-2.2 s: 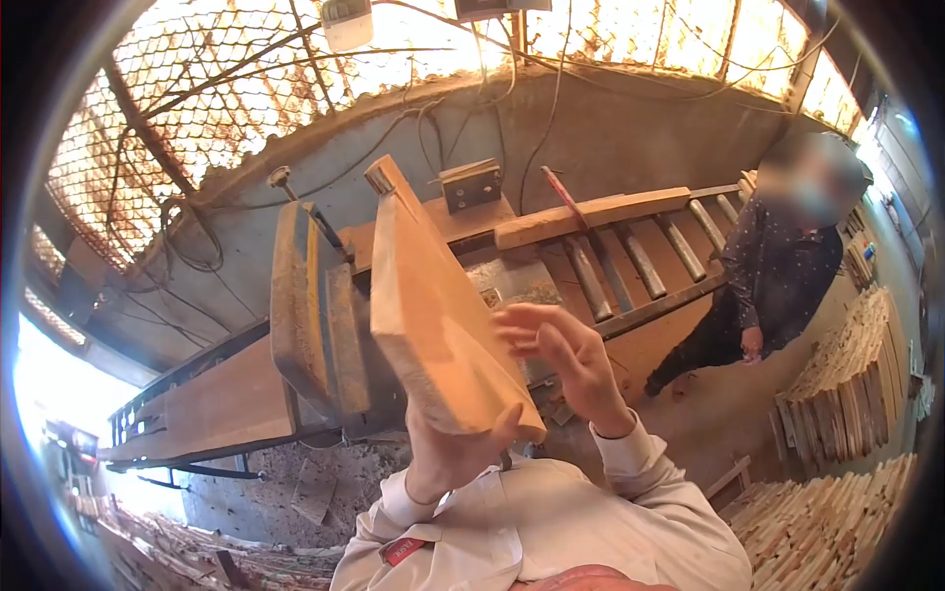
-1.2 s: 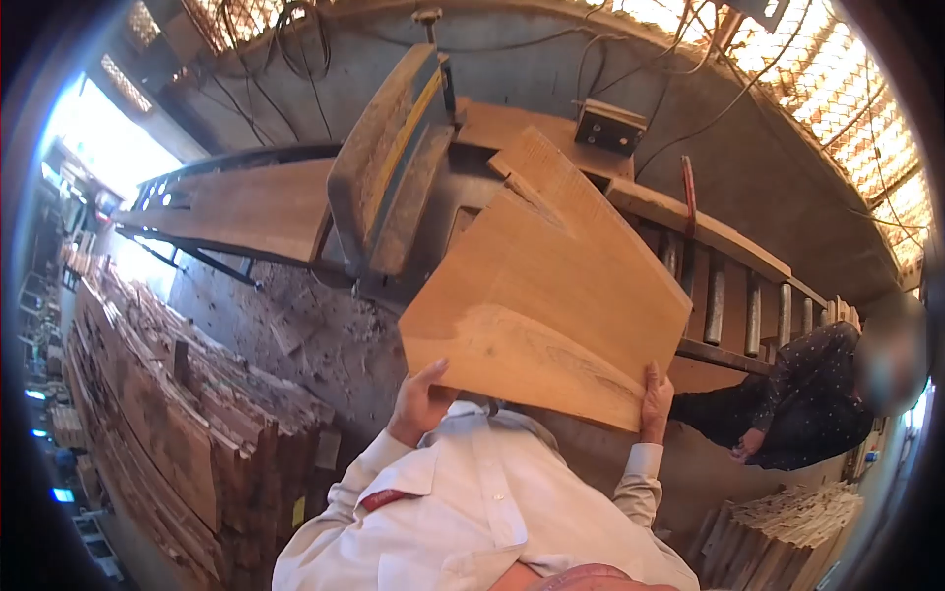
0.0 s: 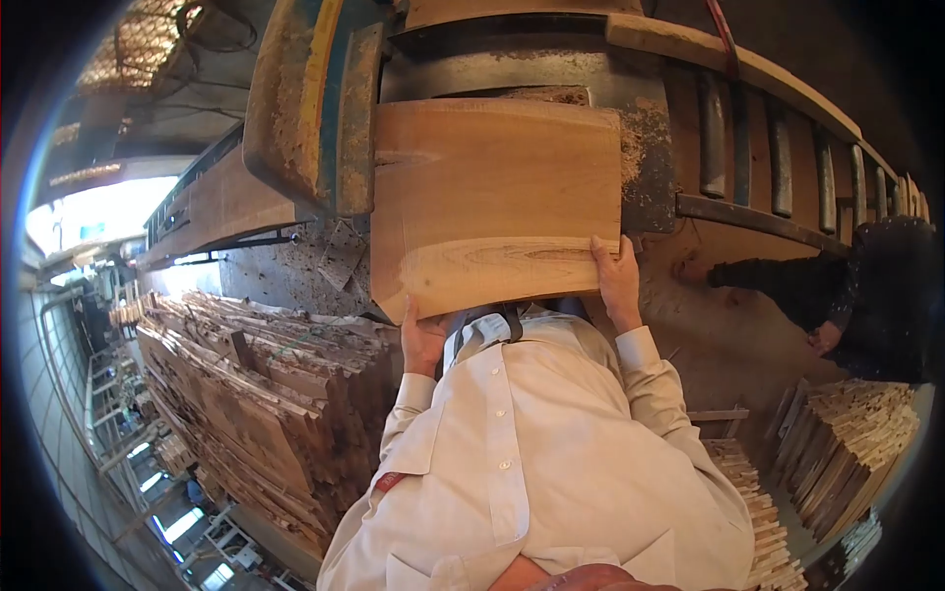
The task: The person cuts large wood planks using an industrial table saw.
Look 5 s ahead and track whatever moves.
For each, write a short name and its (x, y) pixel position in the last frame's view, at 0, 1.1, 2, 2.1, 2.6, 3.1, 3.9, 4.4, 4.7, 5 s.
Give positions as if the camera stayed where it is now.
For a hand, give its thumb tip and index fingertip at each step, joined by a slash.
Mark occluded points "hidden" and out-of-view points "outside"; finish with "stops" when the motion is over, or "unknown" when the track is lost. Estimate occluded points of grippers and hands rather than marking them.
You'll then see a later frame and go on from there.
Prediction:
short wooden board with angled corner: (496, 204) (461, 223) (463, 225) (464, 228) (461, 229) (451, 233) (413, 240) (407, 235) (463, 230) (587, 211)
left hand: (409, 297)/(422, 286) (400, 309)/(417, 296) (406, 305)/(420, 291) (404, 305)/(419, 291) (403, 306)/(419, 292) (391, 311)/(407, 301) (363, 295)/(374, 287) (344, 283)/(356, 275) (404, 294)/(420, 292) (502, 284)/(516, 290)
right hand: (597, 239)/(608, 237) (590, 233)/(599, 229) (591, 225)/(603, 226) (594, 223)/(605, 227) (590, 225)/(598, 228) (590, 226)/(597, 228) (537, 259)/(540, 259) (517, 265)/(520, 263) (610, 299)/(608, 298) (717, 307)/(712, 303)

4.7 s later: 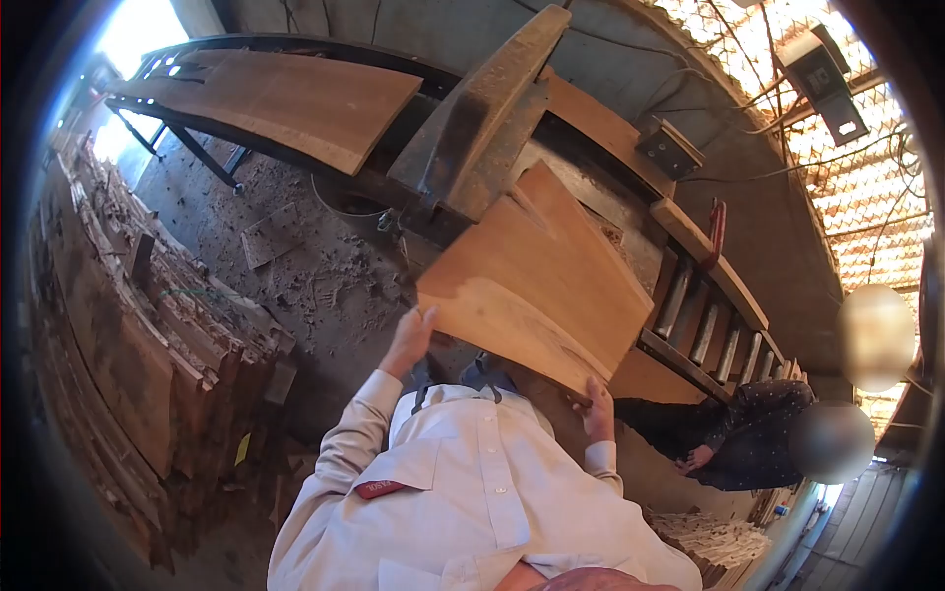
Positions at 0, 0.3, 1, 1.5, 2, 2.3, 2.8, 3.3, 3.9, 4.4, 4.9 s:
short wooden board with angled corner: (539, 284) (615, 313) (666, 326) (668, 330) (668, 330) (668, 330) (668, 330) hidden hidden hidden hidden
long wooden plank with dark split: (281, 100) (281, 100) (281, 100) (281, 100) (281, 100) (281, 100) (286, 80) (283, 77) (302, 88) (373, 110) (441, 112)
left hand: (435, 307)/(444, 314) (531, 338)/(530, 349) (579, 378)/(575, 370) (456, 346)/(447, 350) (360, 264)/(365, 270) (330, 176)/(336, 184) (336, 154)/(343, 164) (350, 149)/(357, 154) (349, 170)/(356, 174) (454, 258)/(462, 260) (559, 288)/(563, 293)
right hand: (594, 379)/(586, 380) (651, 407)/(645, 405) (665, 412)/(655, 388) (592, 383)/(582, 383) (717, 323)/(703, 309) (722, 333)/(717, 326) (586, 339)/(595, 345) (501, 352)/(505, 362) (514, 323)/(508, 324) (504, 263)/(484, 266) (580, 278)/(570, 283)

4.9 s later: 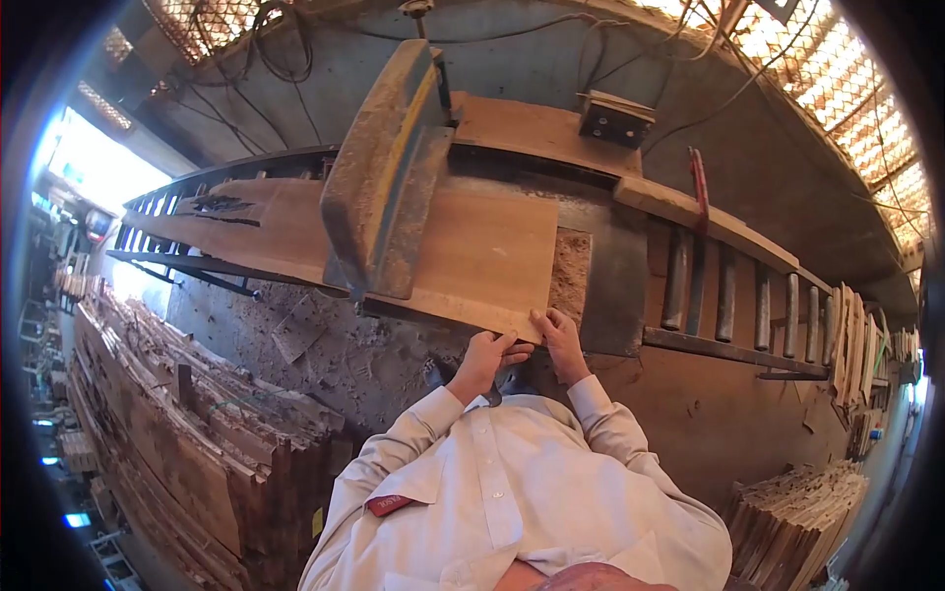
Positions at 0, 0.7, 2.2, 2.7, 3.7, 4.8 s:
long wooden plank with dark split: (310, 233) (435, 224) (315, 213) (295, 211) stops
left hand: (512, 332)/(522, 333) (590, 308)/(595, 316) (301, 307)/(303, 309) (272, 229)/(250, 242) (271, 228)/(251, 238) (258, 236)/(267, 239)
right hand: (537, 312)/(532, 318) (608, 288)/(599, 293) (579, 267)/(599, 264) (578, 261)/(598, 264) (579, 264)/(594, 261) (582, 263)/(602, 264)

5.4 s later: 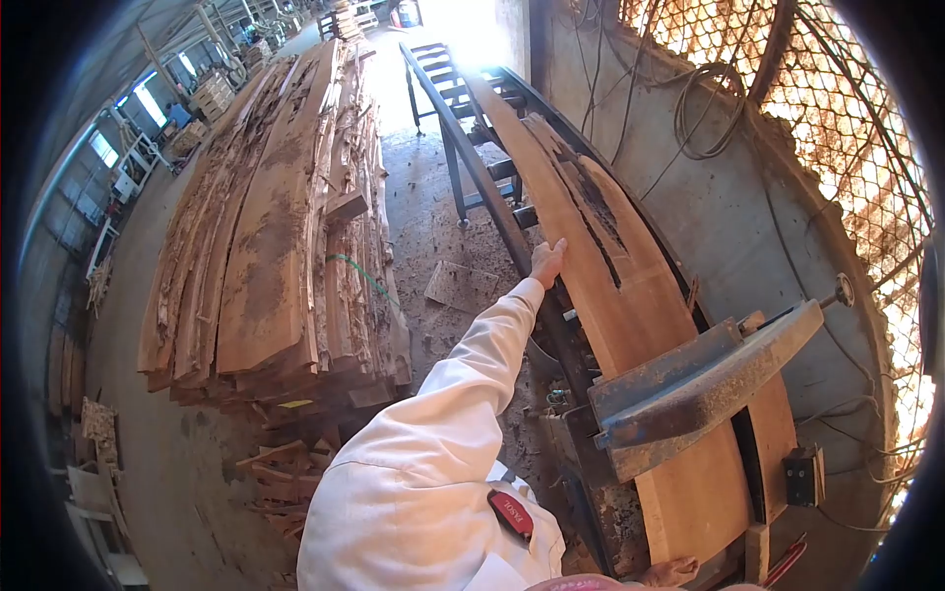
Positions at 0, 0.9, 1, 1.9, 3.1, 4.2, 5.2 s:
long wooden plank with dark split: (632, 303) (626, 303) (630, 308) hidden (640, 347) (651, 323) (651, 323)
short rectangular wooden board: hidden hidden hidden hidden hidden (690, 507) (663, 533)
left hand: (563, 239)/(562, 247) (550, 250)/(541, 252) (535, 260)/(525, 259) unknown

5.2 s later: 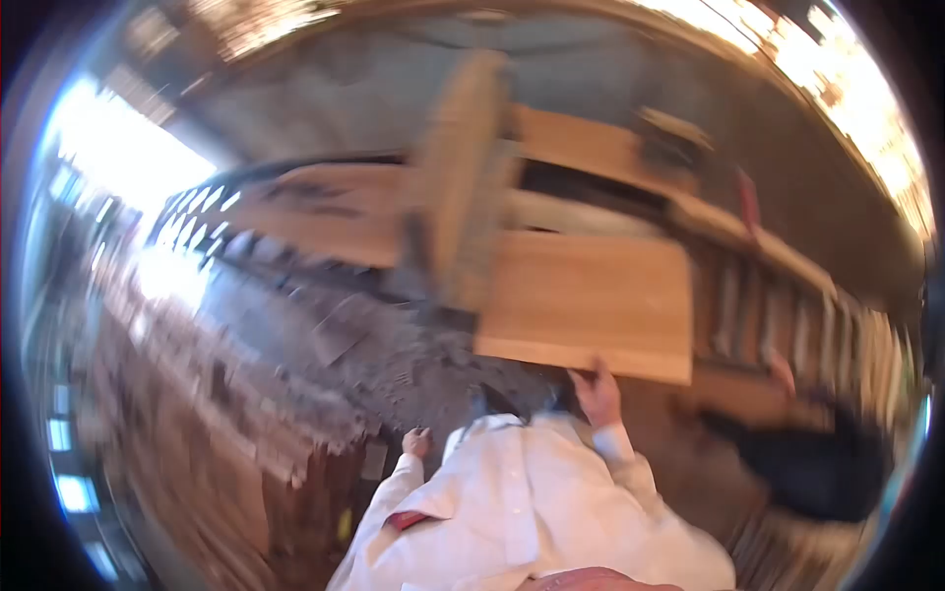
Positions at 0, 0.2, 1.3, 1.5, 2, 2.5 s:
long wooden plank with dark split: (332, 214) (332, 214) (332, 214) (332, 214) (295, 222) (276, 254)
short rectangular wooden board: (588, 303) (643, 325) (751, 334) (751, 334) hidden hidden
left hand: (430, 427)/(432, 431) (447, 431)/(442, 428) (390, 354)/(397, 353) (373, 297)/(379, 294) (389, 248)/(399, 247) (340, 302)/(348, 302)
right hand: (593, 362)/(587, 351) (638, 377)/(628, 368) (649, 320)/(648, 317) (645, 315)/(648, 312) stops

